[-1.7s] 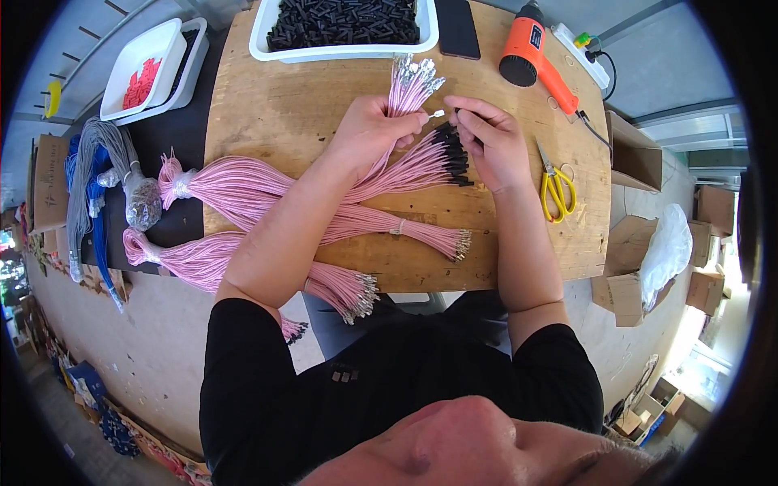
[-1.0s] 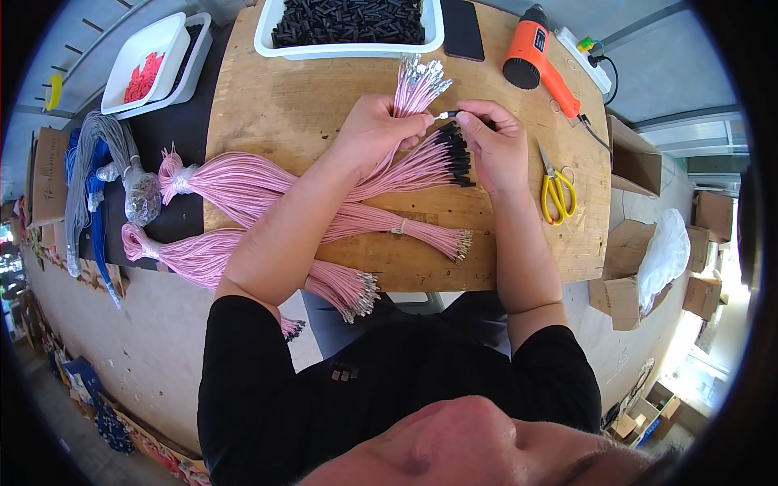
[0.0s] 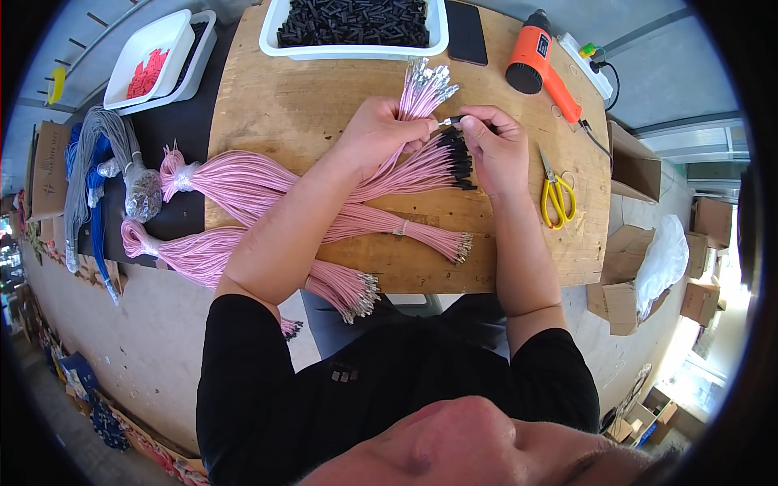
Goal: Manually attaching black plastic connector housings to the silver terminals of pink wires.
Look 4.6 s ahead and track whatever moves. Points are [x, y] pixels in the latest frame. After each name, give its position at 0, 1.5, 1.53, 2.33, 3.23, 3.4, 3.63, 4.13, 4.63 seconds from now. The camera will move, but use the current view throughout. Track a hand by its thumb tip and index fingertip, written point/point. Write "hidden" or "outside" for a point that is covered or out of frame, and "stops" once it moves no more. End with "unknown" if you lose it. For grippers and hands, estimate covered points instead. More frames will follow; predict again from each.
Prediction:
handful of black connector housings: [492, 129] [477, 146] [477, 146] [491, 139] [491, 125] [491, 122] [497, 131] [483, 143] hidden
black connector housing: hidden hidden hidden hidden hidden hidden [487, 106] [460, 114] [457, 116]
right hand: [467, 119]/[463, 110] [471, 116]/[460, 120] [469, 117]/[459, 120] [485, 109]/[476, 105] [457, 118]/[455, 117] [496, 102]/[481, 97] [494, 108]/[486, 95] [471, 116]/[465, 109] [463, 122]/[459, 109]

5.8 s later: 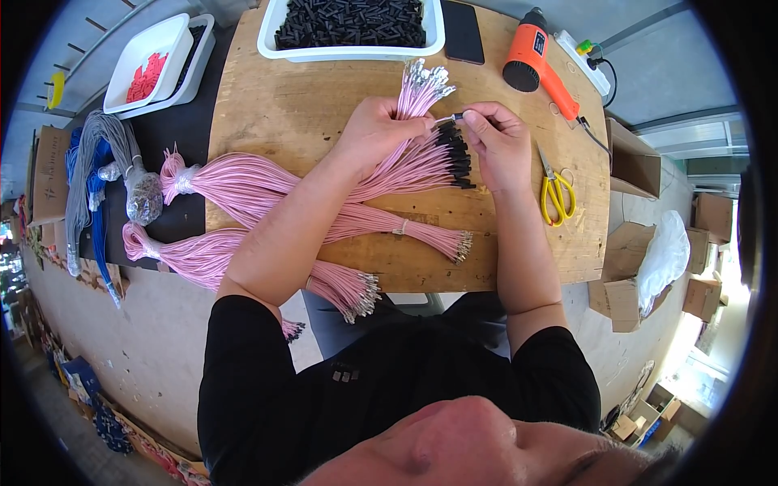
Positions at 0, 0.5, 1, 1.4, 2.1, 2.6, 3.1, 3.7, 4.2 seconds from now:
left hand: [430, 124]/[430, 123] [432, 132]/[432, 128] [432, 131]/[432, 128] [430, 127]/[430, 123] [434, 125]/[438, 125] [436, 141]/[431, 130] [434, 139]/[431, 128] [430, 125]/[428, 119] [429, 121]/[425, 119]
right hand: [469, 114]/[464, 109] [475, 110]/[462, 115] [471, 112]/[463, 119] [476, 108]/[468, 111] [460, 114]/[457, 108] [459, 115]/[458, 107] [454, 121]/[463, 99] [475, 112]/[466, 101] [480, 107]/[463, 100]

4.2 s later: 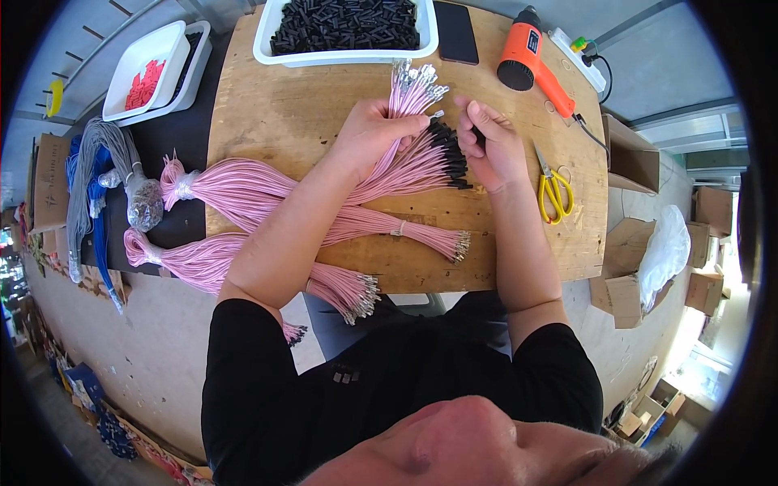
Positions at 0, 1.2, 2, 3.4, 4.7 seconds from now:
right hand: [475, 107]/[458, 101] [457, 118]/[455, 107] [458, 120]/[458, 108] [476, 105]/[462, 110] [481, 108]/[475, 96]

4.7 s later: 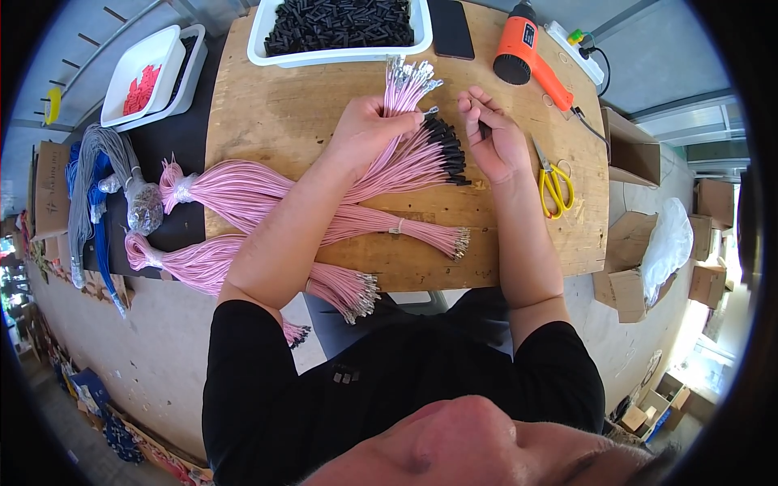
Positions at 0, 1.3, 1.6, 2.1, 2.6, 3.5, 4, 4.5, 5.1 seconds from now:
bundle of pink wires with silver terminals: [401, 97] [402, 96] [402, 97] [404, 98] [408, 100] [411, 104] [408, 99] [415, 109] [409, 104]
black connector housing: hidden [457, 107] [446, 110] [446, 111] [443, 117] [449, 118] hidden hidden hidden
left hand: [419, 118]/[416, 115] [418, 118]/[415, 115] [419, 119]/[417, 116] [419, 122]/[420, 117] [421, 126]/[420, 122] [424, 128]/[423, 125] [421, 122]/[422, 116] [430, 136]/[427, 131] [425, 129]/[424, 123]
right hand: [478, 104]/[471, 91] [463, 112]/[456, 98] [455, 116]/[451, 103] [454, 116]/[451, 102] [453, 116]/[448, 106] [464, 108]/[453, 113] [475, 100]/[468, 100] [446, 118]/[439, 100] [447, 119]/[444, 112]

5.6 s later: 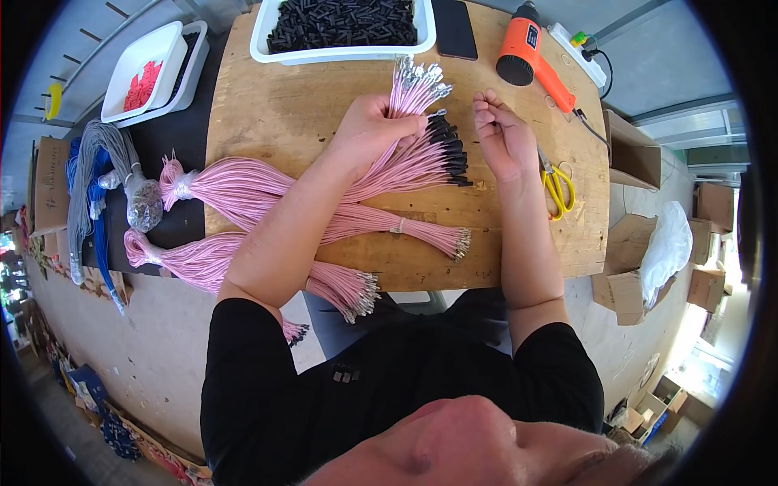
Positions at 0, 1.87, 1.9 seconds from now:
right hand: [490, 105]/[486, 93] [456, 117]/[455, 103] [457, 117]/[456, 102]

